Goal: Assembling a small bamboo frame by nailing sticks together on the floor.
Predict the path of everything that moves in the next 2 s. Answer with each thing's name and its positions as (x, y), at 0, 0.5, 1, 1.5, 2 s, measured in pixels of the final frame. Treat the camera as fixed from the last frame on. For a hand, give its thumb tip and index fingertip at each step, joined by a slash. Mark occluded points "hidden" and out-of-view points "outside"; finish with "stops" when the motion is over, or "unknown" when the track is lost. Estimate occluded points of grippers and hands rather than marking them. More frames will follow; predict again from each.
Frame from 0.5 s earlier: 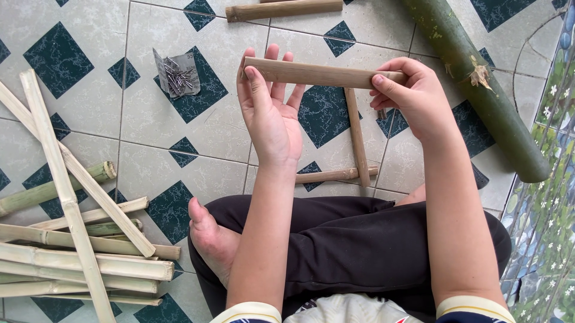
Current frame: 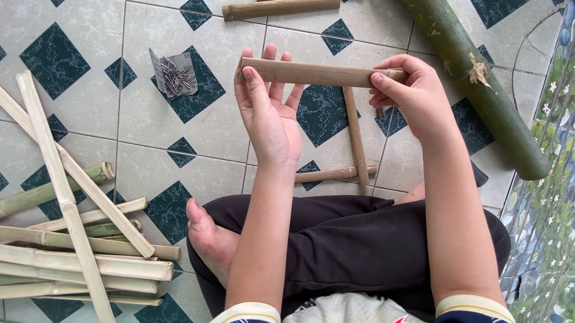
flat brown bamboo slat: (320, 74) (306, 77) (309, 77) (306, 75) (296, 67)
left hand: (247, 74)/(249, 55) (245, 73)/(246, 49) (248, 76)/(248, 50) (255, 74)/(253, 47) (313, 77)/(315, 61)
right hand: (371, 77)/(373, 73) (369, 86)/(361, 93) (370, 80)/(365, 88) (367, 80)/(362, 89) (354, 92)/(348, 111)

